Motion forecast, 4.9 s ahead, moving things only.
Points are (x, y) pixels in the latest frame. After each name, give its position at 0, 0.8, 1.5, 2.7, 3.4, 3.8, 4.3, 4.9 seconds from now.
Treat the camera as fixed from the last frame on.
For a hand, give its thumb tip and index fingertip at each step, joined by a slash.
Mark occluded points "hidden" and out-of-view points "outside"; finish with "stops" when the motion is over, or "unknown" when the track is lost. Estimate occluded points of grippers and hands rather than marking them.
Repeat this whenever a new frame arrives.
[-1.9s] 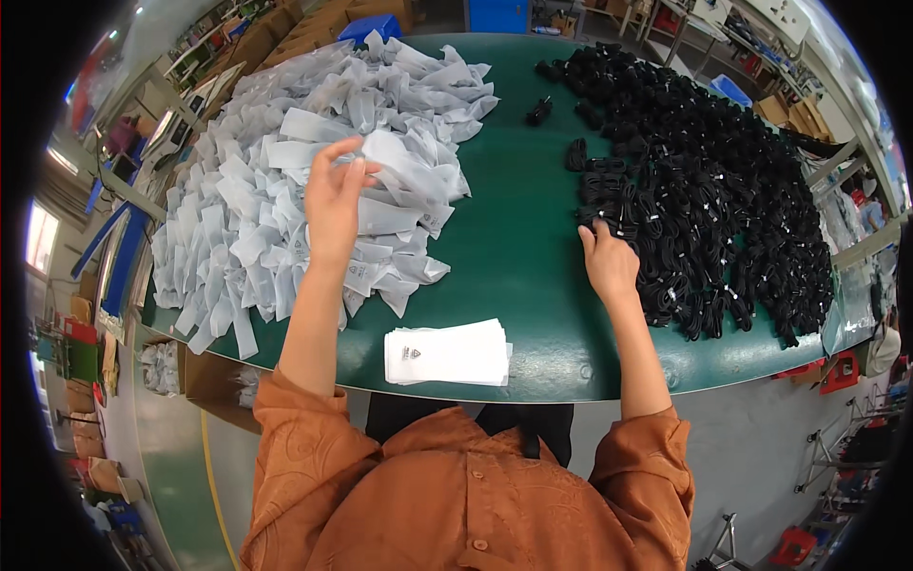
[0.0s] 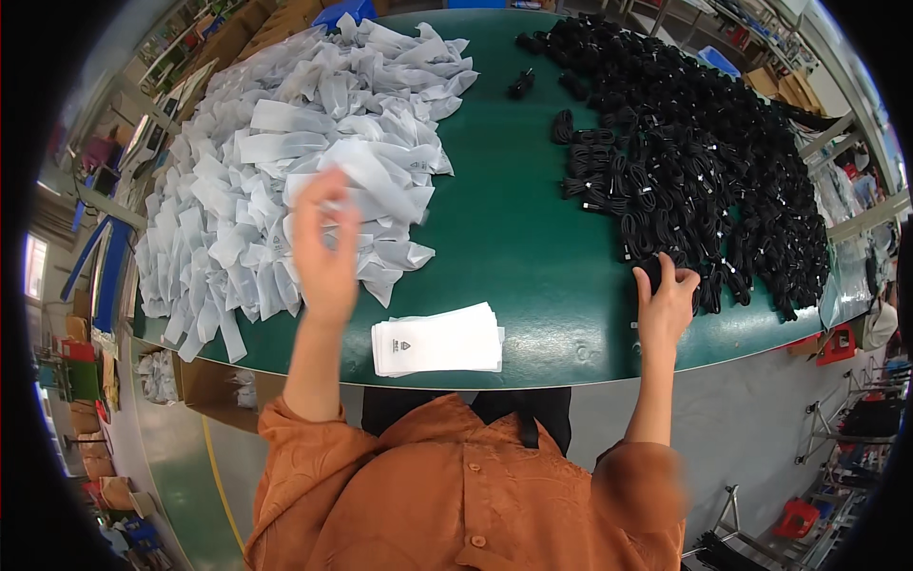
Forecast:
translucent white bag: (374, 178) (438, 231) stops
translucent white bag: (437, 340) (427, 343) (427, 342) (390, 219) (399, 201) stops
translucent white bag: hidden hidden hidden (433, 344) (428, 343) (438, 324) (460, 345) (362, 186)
coiled black cable: (656, 273) (521, 352) (538, 332) hidden hidden hidden hidden hidden
coiled black cable: hidden (643, 290) (643, 290) (640, 289) (525, 351) (516, 370) (507, 351) hidden
left hand: (351, 210)/(347, 189) (471, 346)/(467, 342) (472, 345)/(468, 343) (333, 197)/(335, 181) (473, 348)/(470, 346) (480, 360)/(478, 356) (480, 344)/(472, 340) (331, 208)/(327, 193)
right hand: (644, 269)/(664, 251) (533, 363)/(533, 347) (538, 349)/(543, 317) (645, 306)/(645, 281) (526, 359)/(531, 335) (510, 368)/(510, 350) (501, 365)/(499, 351) (640, 262)/(653, 251)

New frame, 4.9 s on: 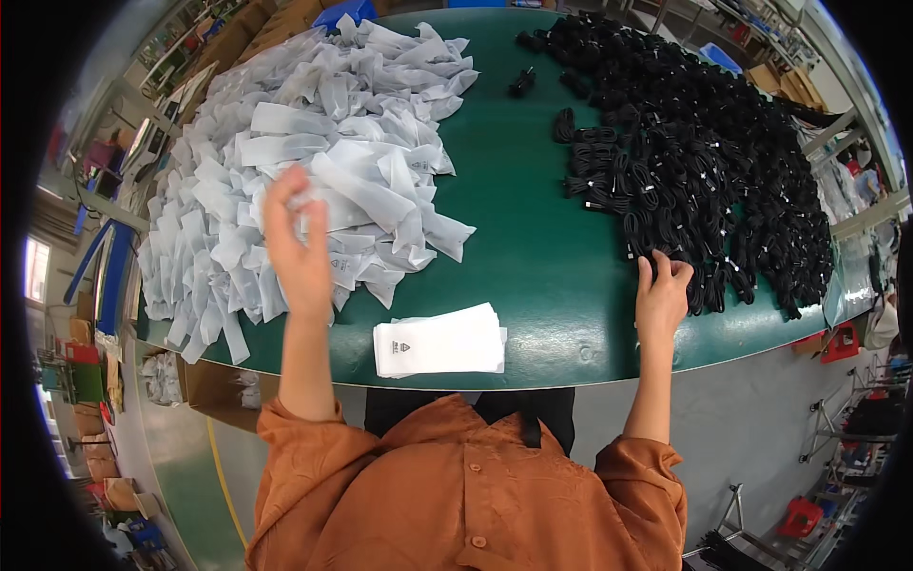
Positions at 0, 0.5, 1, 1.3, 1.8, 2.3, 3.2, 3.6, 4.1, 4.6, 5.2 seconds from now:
translucent white bag: (438, 341) (431, 343) (431, 343) (431, 343) (431, 342) (431, 341) (437, 335) (451, 326) (456, 331) (422, 167) (376, 125)
coiled black cable: (658, 267) (615, 294) (512, 356) (512, 354) (509, 365) (553, 365) (513, 375) (522, 369) (513, 332) hidden hidden
coiled black cable: hidden (649, 306) (649, 306) (649, 306) (649, 306) (649, 306) (649, 306) (649, 306) (649, 306) (655, 307) (598, 315)
left hand: (331, 210)/(327, 195) (481, 348)/(478, 343) (470, 342)/(469, 339) (473, 345)/(472, 342) (475, 345)/(472, 342) (469, 342)/(468, 340) (484, 354)/(482, 352) (494, 372)/(494, 369) (503, 324)/(494, 326) (413, 146)/(416, 153) (446, 301)/(443, 286)
right hand: (642, 260)/(656, 250) (616, 308)/(629, 294) (517, 365)/(523, 344) (525, 352)/(522, 348) (509, 376)/(518, 353) (540, 363)/(541, 341) (511, 369)/(497, 357) (510, 371)/(516, 352) (507, 351)/(523, 328) (652, 298)/(649, 288) (593, 320)/(605, 305)

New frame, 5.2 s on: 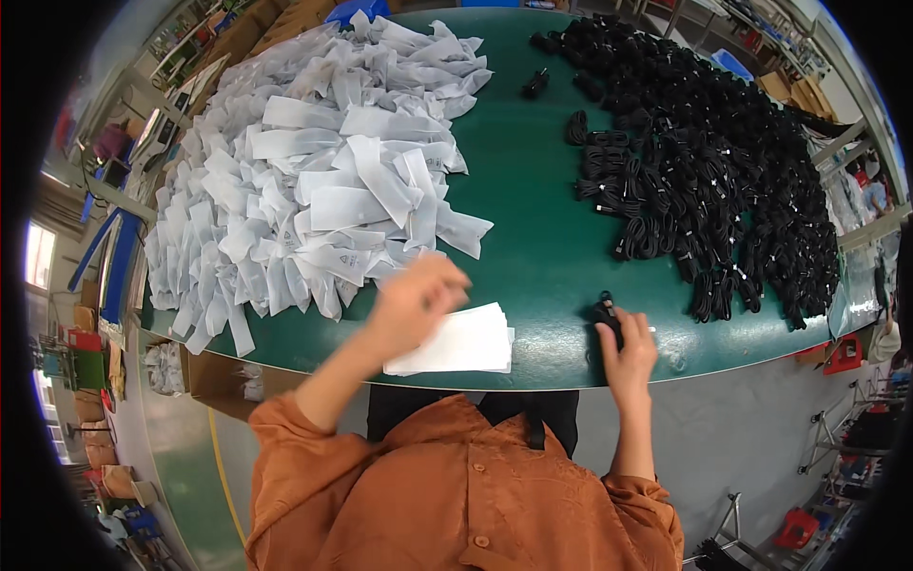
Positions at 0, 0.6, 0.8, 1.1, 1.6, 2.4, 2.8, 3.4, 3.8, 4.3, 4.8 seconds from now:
translucent white bag: (449, 341) (441, 340) (442, 340) (443, 338) (449, 340) (473, 237) (437, 159) (396, 82) (437, 92) stops
coiled black cable: (609, 320) (549, 337) (534, 341) (527, 353) (536, 360) (464, 208) (454, 149) hidden hidden hidden hidden
coiled black cable: hidden hidden hidden hidden (631, 242) (631, 242) (631, 241) (613, 242) (574, 272) (527, 353) (526, 363)
left hand: (460, 299)/(457, 284) (489, 346)/(485, 344) (487, 345)/(484, 343) (484, 341)/(483, 339) (494, 354)/(490, 352) (438, 203)/(439, 204) (427, 129)/(426, 130) (338, 75)/(338, 70) (494, 364)/(496, 346) (487, 344)/(484, 343) (495, 356)/(492, 354)
right hand: (603, 325)/(616, 310) (547, 338)/(572, 313) (533, 344)/(558, 328) (523, 360)/(546, 345) (527, 373)/(536, 357) (577, 283)/(582, 267) (612, 249)/(627, 238) (616, 258)/(622, 232) (582, 280)/(583, 262) (539, 365)/(535, 338) (521, 364)/(530, 346)

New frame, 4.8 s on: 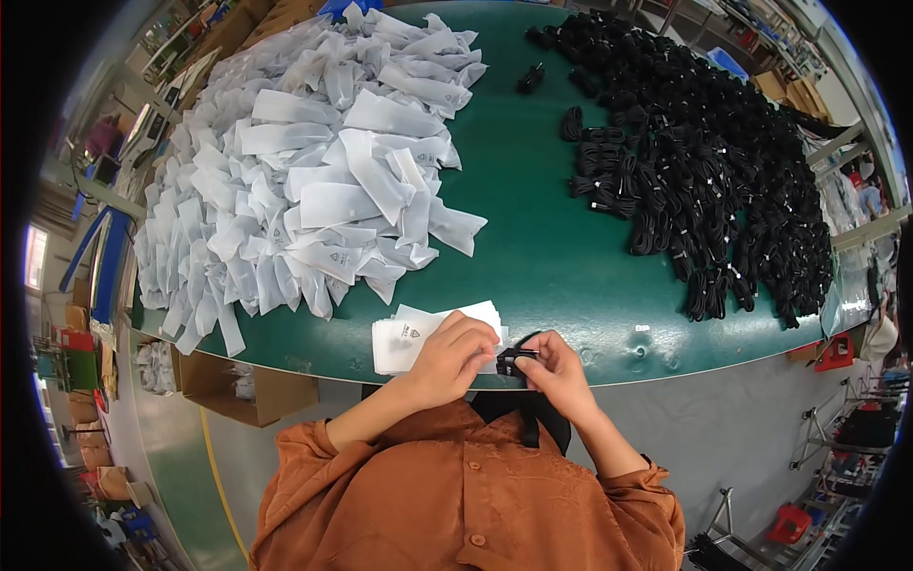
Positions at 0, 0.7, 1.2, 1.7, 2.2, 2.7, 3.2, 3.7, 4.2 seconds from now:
translucent white bag: (442, 333) (464, 330) (444, 216) (351, 116) stops
translucent white bag: hidden hidden (435, 343) (435, 343) (433, 343) (439, 332) (450, 341) (471, 322) (398, 182)
coiled black cable: (518, 363) (501, 329) hidden hidden hidden hidden hidden hidden hidden
coiled black cable: hidden hidden hidden (586, 235) (526, 349) (515, 359) (512, 364) (501, 312) hidden
left hand: (487, 356)/(484, 354) (481, 317)/(476, 313) (424, 176)/(427, 181) (422, 285)/(418, 260) (480, 346)/(476, 341) (481, 350)/(481, 347) (479, 336)/(476, 333) (475, 316)/(471, 314) (354, 135)/(362, 136)
right hand: (514, 363)/(522, 345) (495, 353)/(512, 321) (585, 227)/(584, 222) (578, 250)/(584, 233) (527, 357)/(533, 337) (515, 364)/(519, 351) (516, 381)/(501, 375) (508, 347)/(517, 319) (631, 249)/(648, 238)

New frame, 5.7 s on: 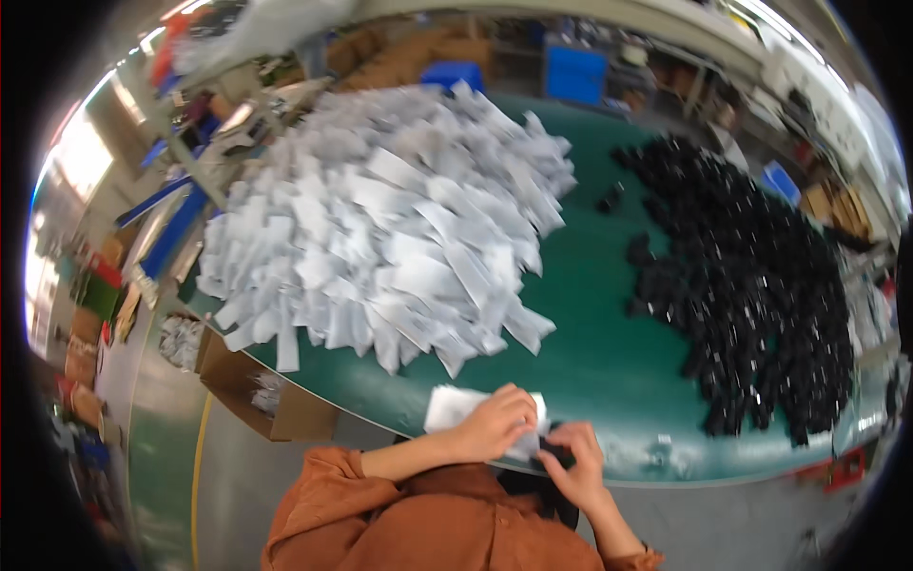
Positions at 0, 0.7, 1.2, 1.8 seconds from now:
translucent white bag: (506, 428) (457, 237) stops
coiled black cable: hidden (658, 307) (593, 412) (558, 438)
left hand: (527, 430)/(528, 427) (483, 317)/(485, 298) (525, 435)/(522, 430) (524, 431)/(524, 428)
right hand: (541, 450)/(552, 439) (647, 309)/(656, 303) (580, 414)/(596, 397) (554, 444)/(562, 423)

